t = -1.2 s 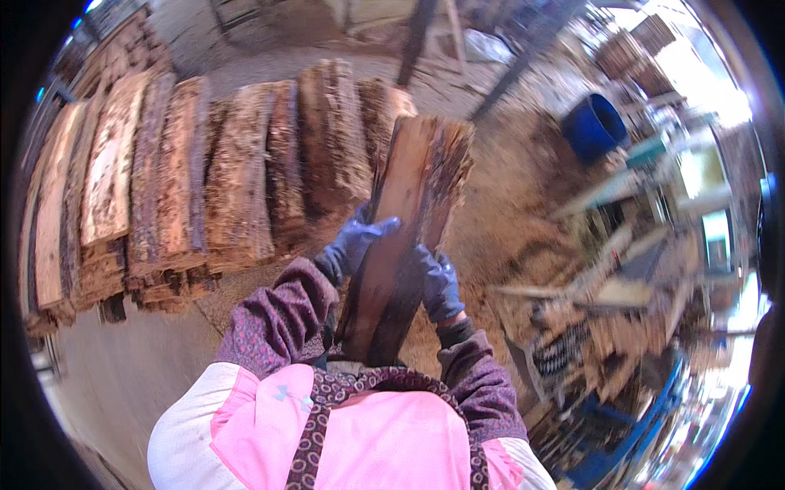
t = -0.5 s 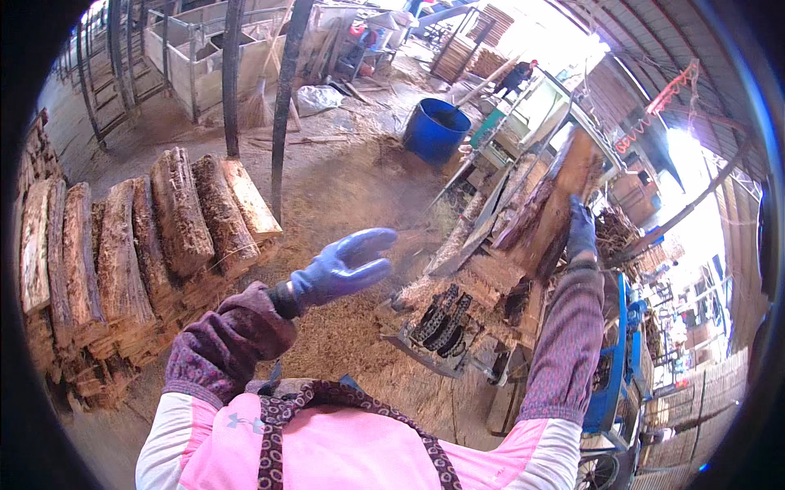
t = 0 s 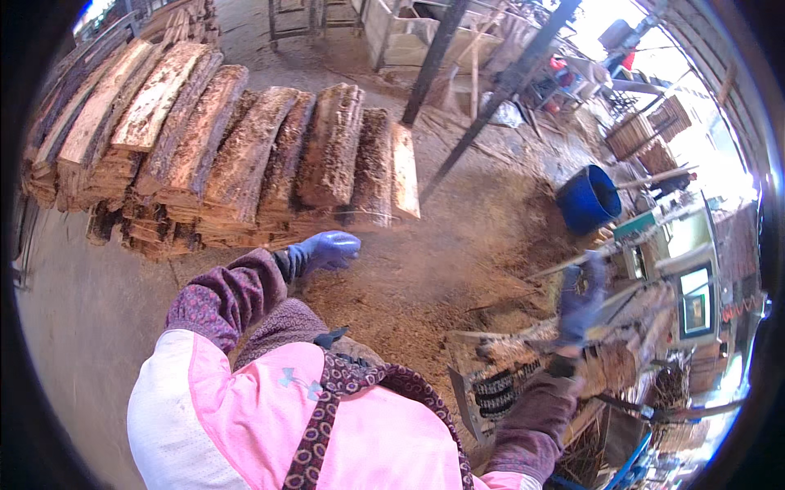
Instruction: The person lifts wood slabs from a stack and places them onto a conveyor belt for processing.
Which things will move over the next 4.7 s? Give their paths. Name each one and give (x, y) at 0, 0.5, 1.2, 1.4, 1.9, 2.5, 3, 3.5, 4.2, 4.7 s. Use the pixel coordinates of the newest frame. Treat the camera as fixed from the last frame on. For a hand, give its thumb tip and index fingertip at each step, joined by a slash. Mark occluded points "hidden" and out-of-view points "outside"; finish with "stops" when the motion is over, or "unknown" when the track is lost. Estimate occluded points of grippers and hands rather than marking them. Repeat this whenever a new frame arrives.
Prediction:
thick bark-covered wood slab: (331, 145) (331, 145) (329, 141) (332, 158) (343, 161) (458, 259) (665, 368) (650, 340) stops
left hand: (356, 245)/(359, 244) (308, 203)/(303, 172) (308, 209)/(309, 182) (312, 170)/(301, 170) (311, 168)/(326, 185) (431, 246)/(442, 261) (618, 403)/(655, 365) (337, 261)/(328, 270) (299, 180)/(301, 185) (340, 152)/(356, 162)
right hand: (570, 270)/(586, 256) (322, 212)/(335, 184) (333, 211)/(334, 185) (346, 200)/(365, 181) (344, 184)/(357, 193) (422, 357)/(473, 339) (668, 397)/(663, 382) (585, 258)/(597, 244) (328, 200)/(334, 205) (348, 230)/(360, 229)

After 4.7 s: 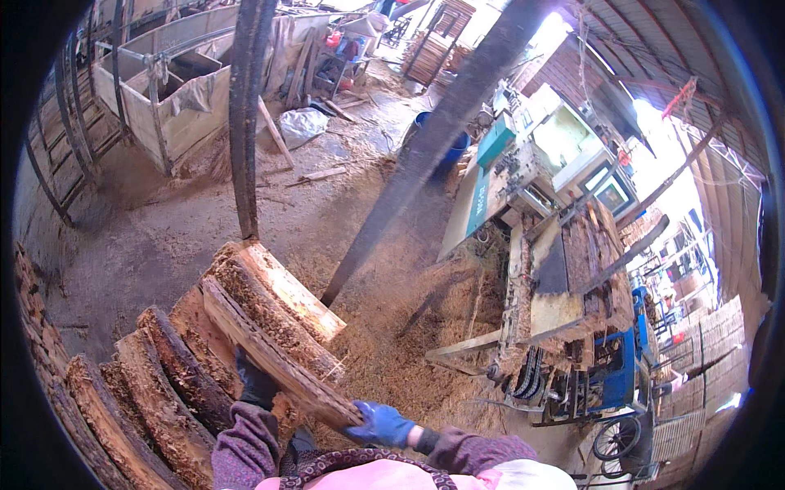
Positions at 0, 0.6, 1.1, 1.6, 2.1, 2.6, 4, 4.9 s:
thin tan wood slab with bark edge: (280, 353) (620, 357) (619, 265) (615, 281) (615, 281) (615, 281) hidden hidden
bunch of reddish bark-edged slabs: hidden hidden hidden hidden hidden (635, 346) (605, 347) (676, 340)
left hand: (241, 343)/(260, 335) (569, 393)/(574, 382) (471, 384)/(470, 382) (539, 383)/(537, 373) (557, 378)/(552, 370) (550, 347)/(541, 345) (534, 353)/(539, 346) (675, 327)/(675, 328)
right hand: (350, 426)/(348, 408) (590, 394)/(577, 378) (628, 282)/(621, 280) (618, 346)/(619, 339) (659, 404)/(662, 396) (636, 371)/(634, 365) (603, 378)/(591, 380) (665, 358)/(665, 354)

